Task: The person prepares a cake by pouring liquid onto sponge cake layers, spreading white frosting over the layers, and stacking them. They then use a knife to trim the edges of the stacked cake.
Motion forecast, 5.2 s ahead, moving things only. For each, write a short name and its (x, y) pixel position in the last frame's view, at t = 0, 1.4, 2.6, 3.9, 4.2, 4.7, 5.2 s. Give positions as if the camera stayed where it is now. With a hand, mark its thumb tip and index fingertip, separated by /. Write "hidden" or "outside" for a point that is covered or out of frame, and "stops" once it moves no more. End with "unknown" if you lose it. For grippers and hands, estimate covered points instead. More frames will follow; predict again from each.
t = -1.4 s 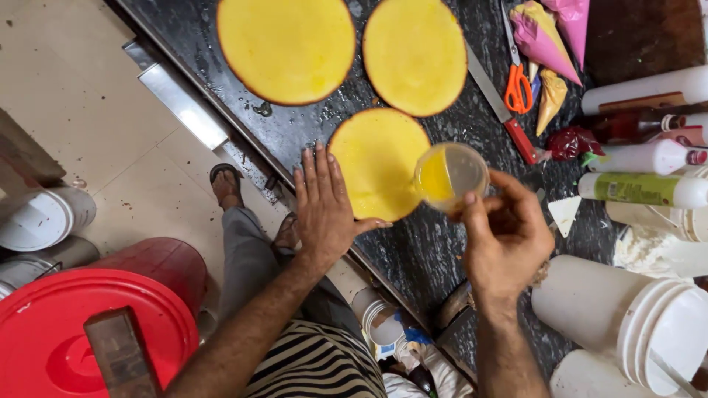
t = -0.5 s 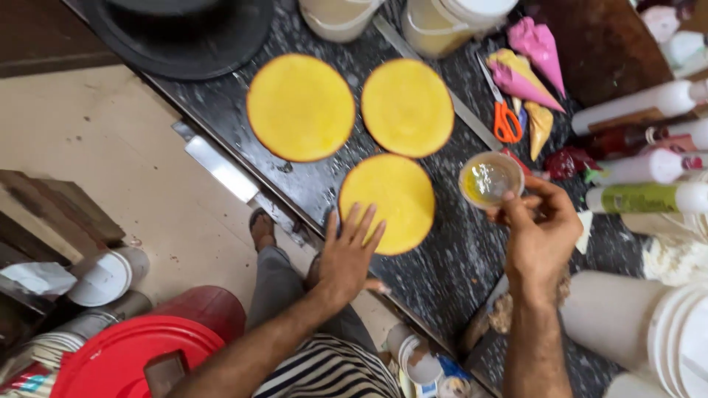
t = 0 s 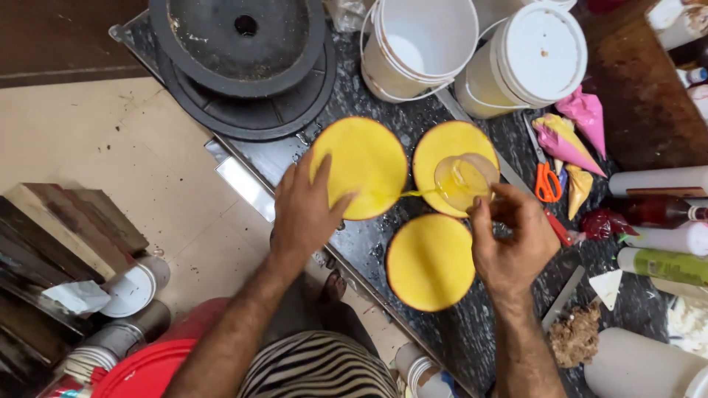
small clear plastic cup: (465, 181) (508, 299) hidden hidden hidden hidden outside
small white bucket with handle: (418, 46) (540, 144) (662, 310) outside outside outside outside
brown fibrous wiping rag: (575, 335) (575, 335) (575, 335) (575, 335) (575, 335) (575, 335) (558, 347)
left hand: (351, 208)/(326, 160) (452, 205)/(498, 161) (455, 288)/(523, 310) (438, 365)/(483, 393) (421, 356)/(470, 384) outside outside/(582, 379)
right hand: (479, 196)/(497, 188) (507, 321)/(519, 332) (483, 305)/(500, 318) outside outside outside outside

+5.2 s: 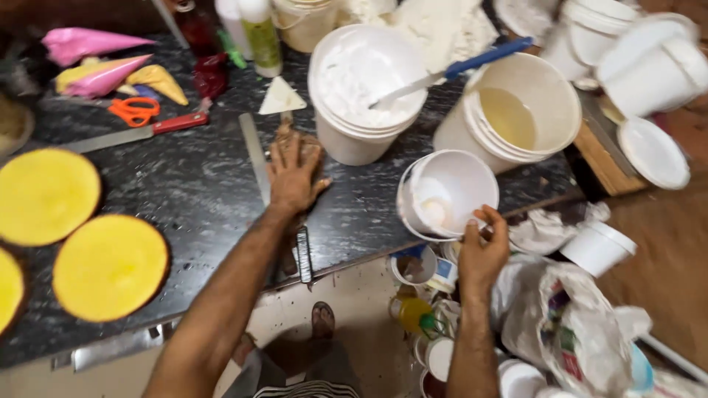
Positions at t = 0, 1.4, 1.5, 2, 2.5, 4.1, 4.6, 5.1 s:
small white bucket with handle: (447, 196) (408, 172) stops
brown fibrous wiping rag: (297, 153) (358, 283) (324, 294) (270, 285) (306, 301) hidden (250, 253) (326, 217)
long knife with wooden handle: (265, 188) (265, 188) (265, 188) (265, 188) (265, 188) (501, 146) (515, 194) hidden
left hand: (331, 184)/(318, 147) (272, 303)/(298, 289) (285, 294)/(316, 295) (225, 304)/(218, 266) (242, 334)/(243, 304) unknown
right hand: (469, 227)/(483, 209) (346, 256)/(319, 250) (326, 260)/(304, 250) (271, 343)/(283, 287) (303, 285)/(294, 294) (479, 195)/(503, 182) (561, 217)/(579, 203) (306, 217)/(310, 204)

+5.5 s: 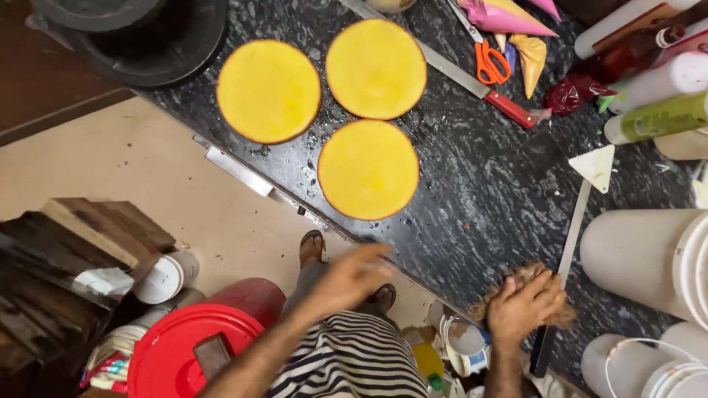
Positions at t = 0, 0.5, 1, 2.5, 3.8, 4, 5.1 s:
brown fibrous wiping rag: (524, 296) (525, 270) (557, 271) hidden (541, 214) stops
square gold cake board: hidden hidden hidden hidden (348, 236) (445, 239) (450, 201)
round yellow sponge cake layer: (368, 169) (368, 169) (368, 169) (368, 169) (368, 169) (368, 169) (350, 134)
left hand: (383, 275)/(386, 252) (268, 238)/(270, 228) (260, 241)/(261, 230) (312, 313)/(307, 308) (259, 221)/(256, 202) (282, 139)/(255, 115) (328, 134)/(336, 116)
right hand: (521, 281)/(540, 276) (552, 252)/(564, 267) (582, 270)/(593, 281) (374, 207)/(383, 189) (408, 296)/(411, 275) (458, 296)/(480, 269) (380, 158)/(381, 158)

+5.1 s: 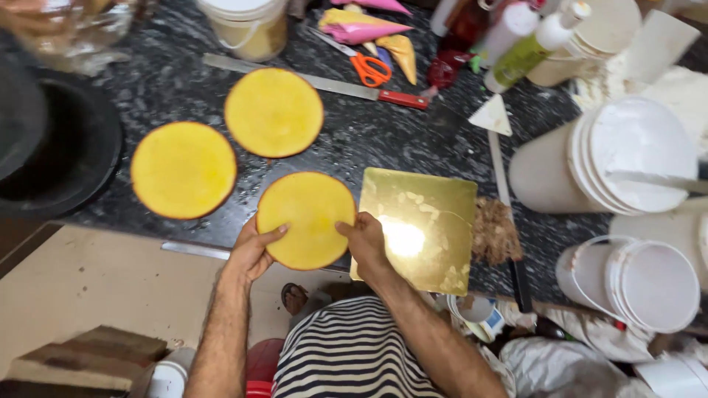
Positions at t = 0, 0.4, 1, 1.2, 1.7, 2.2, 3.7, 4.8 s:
brown fibrous wiping rag: (494, 231) (494, 231) (494, 231) (494, 231) (550, 217) (509, 164) stops
square gold cake board: (416, 230) (416, 230) (400, 213) (400, 215) (401, 165) stops
round yellow sponge cake layer: (306, 220) (433, 223) (406, 212) (403, 212) (400, 164) stops
blue-handled icing spatula: (664, 180) (664, 180) (664, 180) (664, 180) outside outside (430, 176) (419, 185)
white bucket of frosting: (608, 157) (608, 157) (608, 157) (608, 157) (608, 157) outside (603, 80) (603, 80)
left hand: (287, 228)/(287, 205) (400, 223)/(394, 211) (365, 215)/(355, 199) (369, 217)/(347, 199) (528, 203)/(502, 174) (662, 147)/(617, 137) (262, 275)/(265, 276) (248, 287)/(255, 286)
right hand: (341, 225)/(342, 222) (463, 240)/(486, 231) (406, 263)/(457, 218) (405, 267)/(450, 219) outside outside (440, 243)/(437, 222) (443, 248)/(440, 227)

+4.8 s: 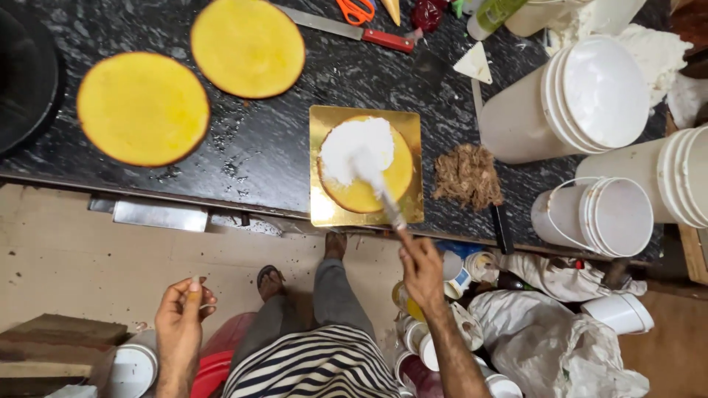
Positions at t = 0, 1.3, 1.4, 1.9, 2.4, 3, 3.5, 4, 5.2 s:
round yellow sponge cake layer: (143, 108) (143, 108) (143, 108) (143, 108) (143, 108) (143, 108) (143, 108) (130, 134) (345, 123)
blue-handled icing spatula: (382, 196) (392, 208) (405, 185) (413, 158) (346, 212) (366, 217) (636, 103) hidden (635, 120)
left hand: (195, 287)/(203, 285) (215, 283)/(221, 280) (217, 283)/(223, 280) (212, 283)/(220, 278) (205, 278)/(213, 274) (193, 272)/(203, 268) (193, 240)/(198, 238) (116, 181)/(90, 180) (333, 177)/(329, 163)
right hand: (401, 250)/(401, 230) (407, 269)/(408, 246) (412, 243)/(413, 221) (420, 208)/(420, 186) (380, 255)/(373, 233) (384, 276)/(380, 251) (583, 159)/(624, 133) (413, 187)/(399, 156) (401, 178)/(404, 152)

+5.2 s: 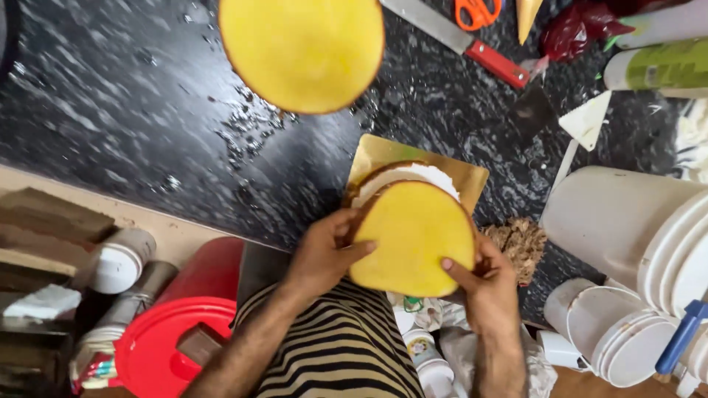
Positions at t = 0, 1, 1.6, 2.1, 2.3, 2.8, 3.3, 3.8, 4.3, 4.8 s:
square gold cake board: (412, 210) (401, 216) (419, 217) (405, 244) (412, 250) (512, 369) stops
round yellow sponge cake layer: (413, 238) (406, 231) (432, 242) (510, 334) (507, 323) (521, 380) stops
blue-handled icing spatula: (685, 329) (685, 329) (685, 329) (685, 329) (685, 329) outside outside (551, 362) (569, 378) (455, 234)
white bucket of frosting: (631, 238) (631, 238) (631, 238) (631, 238) (631, 238) (631, 238) (653, 304) (682, 357) (639, 254) (702, 222)
left hand: (369, 243)/(368, 217) (325, 226)/(312, 206) (309, 240)/(299, 222) (465, 236)/(474, 217) (466, 232)/(482, 215) (473, 293)/(475, 251) (675, 267)/(621, 251) (659, 362)/(648, 314) (603, 196)/(557, 194) (191, 236)/(209, 232)
right hand: (440, 262)/(451, 227) (462, 242)/(464, 212) (398, 270)/(382, 253) (433, 264)/(452, 237) (425, 317)/(433, 286) (681, 380)/(690, 361) outside (545, 391)/(553, 363) outside/(536, 393) (439, 291)/(446, 266)

